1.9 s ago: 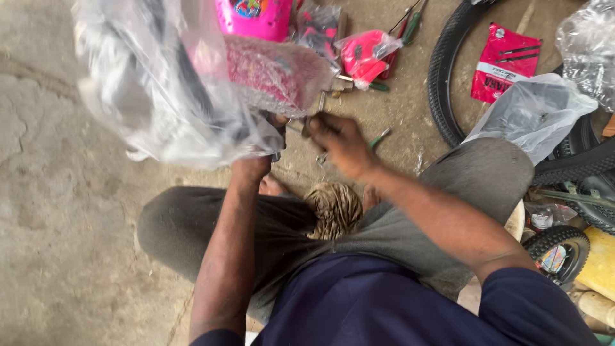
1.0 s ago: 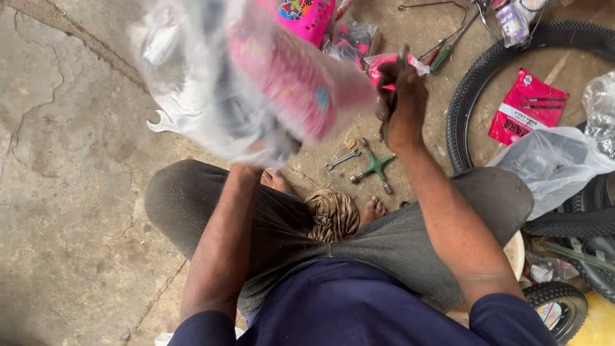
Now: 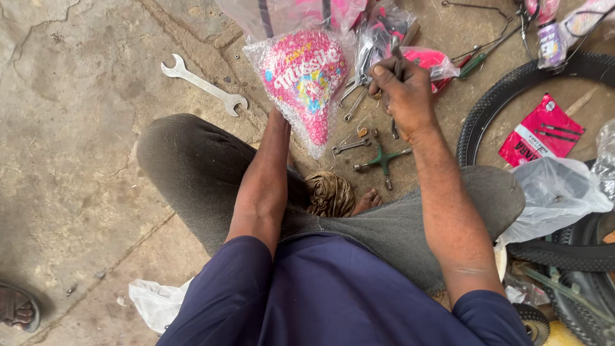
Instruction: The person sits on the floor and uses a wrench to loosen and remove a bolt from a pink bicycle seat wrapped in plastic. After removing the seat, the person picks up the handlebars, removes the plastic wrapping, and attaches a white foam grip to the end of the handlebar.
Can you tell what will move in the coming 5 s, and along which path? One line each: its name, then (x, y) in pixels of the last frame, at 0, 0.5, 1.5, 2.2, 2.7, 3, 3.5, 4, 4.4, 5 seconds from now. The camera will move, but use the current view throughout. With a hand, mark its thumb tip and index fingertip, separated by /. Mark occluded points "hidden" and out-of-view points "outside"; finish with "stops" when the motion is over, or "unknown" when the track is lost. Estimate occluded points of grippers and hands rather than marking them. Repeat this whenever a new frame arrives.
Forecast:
pink plastic-wrapped bicycle seat with backrest: (302, 65) (307, 71) (334, 47) (356, 64) (340, 75) (333, 74) (332, 78) (331, 77) (333, 69) (365, 61)
steel ring wrench: (396, 86) (396, 91) (450, 73) (469, 92) (442, 83) (427, 86) (428, 81) (426, 83) (430, 83) hidden
left hand: (320, 62)/(305, 51) (321, 63)/(306, 51) (334, 63)/(303, 42) (344, 112)/(332, 91) (312, 87)/(305, 78) (307, 85)/(308, 80) (311, 89)/(305, 80) (316, 92)/(305, 78) (315, 88)/(294, 71) (337, 127)/(335, 121)
right hand: (377, 69)/(374, 73) (374, 77)/(372, 80) (458, 63)/(436, 57) (432, 79)/(426, 77) (409, 81)/(399, 66) (397, 92)/(387, 74) (402, 78)/(394, 60) (391, 82)/(391, 63) (382, 88)/(394, 68) (467, 19)/outside

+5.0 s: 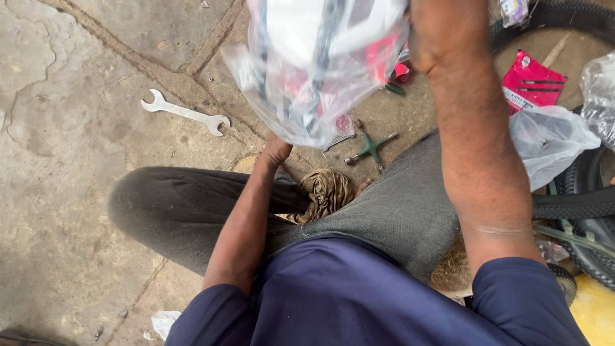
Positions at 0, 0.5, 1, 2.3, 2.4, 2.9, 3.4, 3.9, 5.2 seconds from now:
pink plastic-wrapped bicycle seat with backrest: (312, 62) (248, 56) outside (195, 1) outside (215, 4) (231, 8) outside outside
steel ring wrench: hidden hidden (336, 144) (323, 75) (328, 61) (357, 34) (314, 97) (338, 72) (327, 99)
left hand: (308, 130)/(306, 124) (317, 110)/(315, 109) (270, 40)/(268, 60) (266, 46)/(272, 57) (274, 47)/(277, 62) (281, 50)/(281, 64) (297, 54)/(291, 59) (290, 46)/(291, 57) (282, 36)/(292, 50)
right hand: (381, 7)/outside (415, 13)/(417, 7) (334, 146)/(324, 139) (329, 77)/(332, 90) (338, 60)/(342, 60) (350, 41)/(353, 33) (317, 93)/(310, 103) (344, 75)/(344, 86) (335, 101)/(322, 122)

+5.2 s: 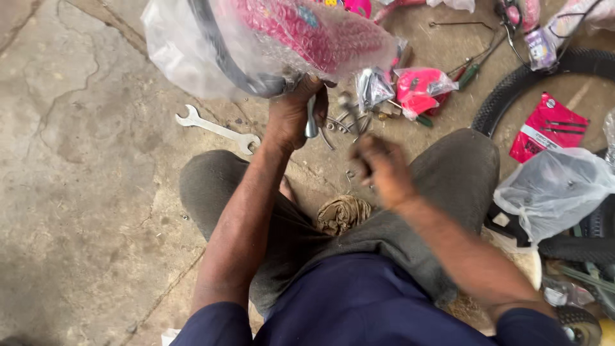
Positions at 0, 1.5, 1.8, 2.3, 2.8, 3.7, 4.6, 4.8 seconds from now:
pink plastic-wrapped bicycle seat with backrest: (274, 37) (281, 61) (285, 44) (268, 59) (279, 52) (303, 53) stops
steel ring wrench: (357, 136) (317, 163) (379, 110) (342, 131) (375, 110) (379, 120) (370, 136) (386, 105)
left hand: (316, 76)/(324, 89) (333, 92)/(326, 93) (332, 80)/(333, 97) (331, 100)/(325, 112) (325, 87)/(328, 103) (337, 89)/(337, 107) (336, 88)/(333, 108) (341, 94)/(340, 104)
right hand: (367, 139)/(350, 157) (337, 128)/(318, 147) (388, 111)/(378, 128) (349, 129)/(334, 145) (381, 111)/(376, 128) (377, 127)/(371, 139) (374, 130)/(363, 146) (385, 105)/(383, 121)

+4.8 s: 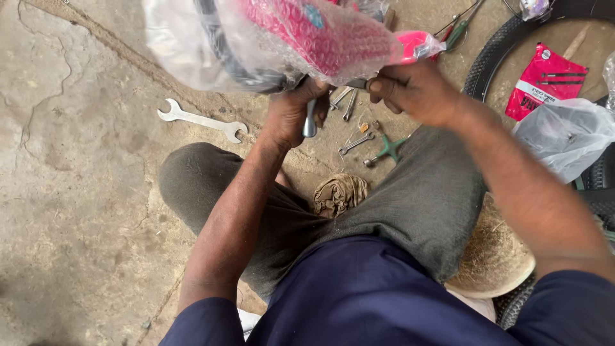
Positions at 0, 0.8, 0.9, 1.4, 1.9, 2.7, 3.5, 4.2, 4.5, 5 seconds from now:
pink plastic-wrapped bicycle seat with backrest: (279, 37) (278, 30) (280, 33) (292, 39) (262, 33) (298, 43) (297, 30) (280, 39) (276, 26) (223, 34)
steel ring wrench: (373, 86) (367, 112) (375, 100) (391, 95) (318, 128) (399, 92) (374, 120) (399, 82) (372, 103) (336, 147)
left hand: (324, 78)/(324, 89) (319, 77)/(322, 84) (322, 79)/(324, 90) (332, 93)/(332, 92) (311, 72)/(314, 84) (335, 88)/(338, 94) (309, 63)/(323, 77) (325, 79)/(325, 83) (316, 75)/(315, 83) (300, 80)/(303, 78)
right hand: (371, 86)/(372, 103) (373, 119)/(362, 140) (380, 102)/(375, 118) (393, 97)/(390, 105) (321, 135)/(305, 157) (408, 99)/(410, 106) (384, 126)/(373, 152) (410, 85)/(416, 104) (379, 114)/(375, 133) (349, 160)/(332, 181)

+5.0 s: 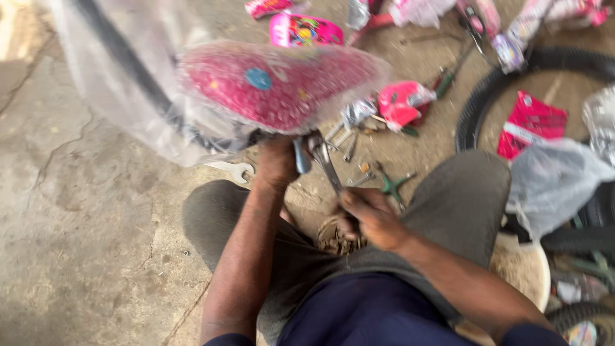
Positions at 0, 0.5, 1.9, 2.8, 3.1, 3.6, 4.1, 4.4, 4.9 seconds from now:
pink plastic-wrapped bicycle seat with backrest: (235, 85) (271, 91) (268, 83) (276, 86) (272, 76) (282, 83) (276, 76) (290, 77) (293, 72)
steel ring wrench: (334, 181) (395, 134) (337, 184) (368, 154) (319, 195) (384, 144) (373, 136) (349, 178) (362, 178)
left hand: (301, 122)/(303, 120) (318, 135)/(324, 133) (328, 114)/(331, 129) (326, 131)/(327, 134) (331, 125)/(325, 134) (341, 133)/(334, 146) (322, 113)/(327, 121) (340, 127)/(335, 136) (333, 112)/(338, 124)
right hand: (347, 192)/(332, 212) (406, 140)/(411, 146) (347, 175)/(326, 187) (368, 167)/(360, 169) (334, 178)/(312, 199) (394, 151)/(394, 166) (385, 144)/(373, 152) (349, 177)/(339, 184) (370, 187)/(353, 203)

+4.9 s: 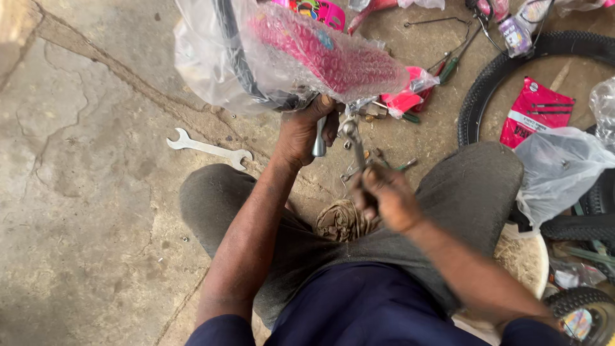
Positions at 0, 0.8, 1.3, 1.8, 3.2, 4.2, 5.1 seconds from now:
pink plastic-wrapped bicycle seat with backrest: (288, 56) (304, 69) (304, 66) (272, 48) (259, 50) (273, 60) (309, 77)
steel ring wrench: (361, 165) (416, 123) (310, 172) (373, 140) (353, 192) (354, 142) (402, 134)
left hand: (330, 98)/(336, 110) (344, 130)/(344, 127) (339, 88)/(331, 94) (307, 88)/(321, 100) (258, 77)/(309, 79) (315, 109)/(314, 117) (332, 119)/(336, 121)
right hand: (370, 175)/(353, 191) (424, 127)/(425, 129) (317, 165)/(297, 194) (394, 156)/(383, 175) (360, 214)/(345, 221) (363, 158)/(354, 160) (434, 137)/(427, 147)

